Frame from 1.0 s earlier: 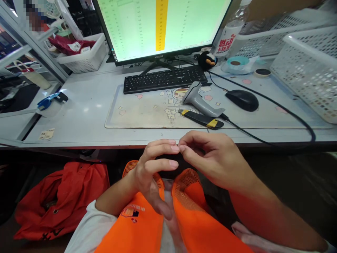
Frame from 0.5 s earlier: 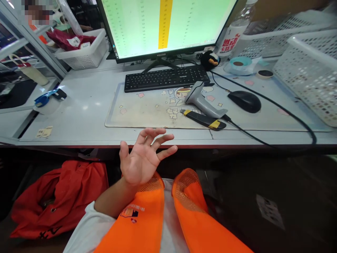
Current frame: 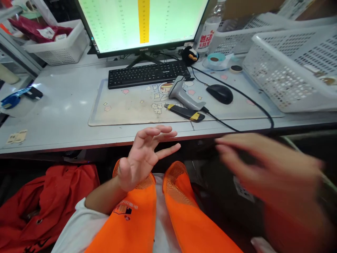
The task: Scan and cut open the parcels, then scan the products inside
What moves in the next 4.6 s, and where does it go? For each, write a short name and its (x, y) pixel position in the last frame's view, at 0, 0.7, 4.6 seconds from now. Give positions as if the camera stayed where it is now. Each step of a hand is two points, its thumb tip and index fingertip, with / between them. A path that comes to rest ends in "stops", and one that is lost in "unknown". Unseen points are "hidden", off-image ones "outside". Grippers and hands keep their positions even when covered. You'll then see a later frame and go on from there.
left hand: (109, 158)/(158, 135) (122, 195)/(160, 148) (180, 155)/(167, 148)
right hand: (209, 147)/(206, 144) (183, 149)/(182, 157) (202, 162)/(196, 162)

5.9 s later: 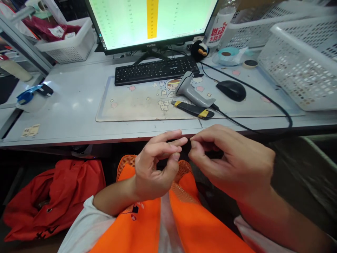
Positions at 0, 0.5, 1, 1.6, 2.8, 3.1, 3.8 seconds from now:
left hand: (178, 156)/(176, 149) (173, 166)/(181, 170) (120, 177)/(129, 166) (46, 195)/(38, 194) (55, 182)/(48, 181) (52, 181)/(49, 182) (50, 181)/(48, 181)
right hand: (193, 142)/(189, 147) (169, 150)/(171, 156) (115, 169)/(119, 163) (58, 185)/(61, 184) (57, 178)/(58, 180) (58, 178)/(55, 181) (57, 175)/(53, 178)

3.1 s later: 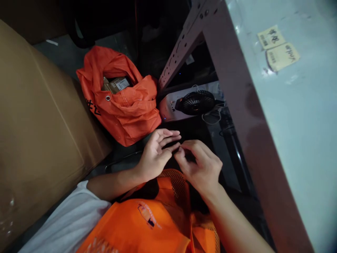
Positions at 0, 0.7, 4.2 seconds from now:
right hand: (181, 149)/(178, 150) (190, 150)/(188, 151) outside

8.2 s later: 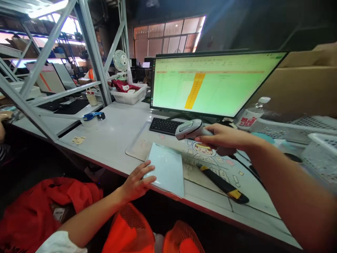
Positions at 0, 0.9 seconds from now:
gray handheld barcode scanner: (196, 131) (239, 155)
small pink and white product box: (165, 169) (140, 140)
left hand: (148, 180)/(154, 178) (133, 148)/(124, 143)

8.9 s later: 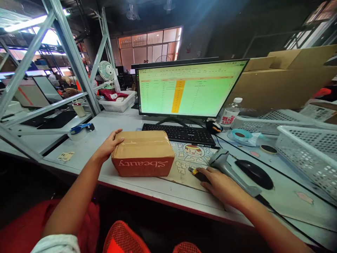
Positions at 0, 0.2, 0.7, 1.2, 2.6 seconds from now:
black and yellow utility knife: (200, 176) (199, 168) (191, 174) hidden (126, 134)
brown cardboard Sbeauty parcel: (143, 153) (143, 152) (142, 152) (141, 149) (151, 154)
left hand: (125, 136)/(122, 130) (127, 136)/(126, 128) (123, 133)/(124, 129) (150, 191)/(145, 172) (143, 144)/(135, 139)
right hand: (202, 183)/(196, 170) (190, 156)/(183, 152) (177, 153)/(170, 147) unknown

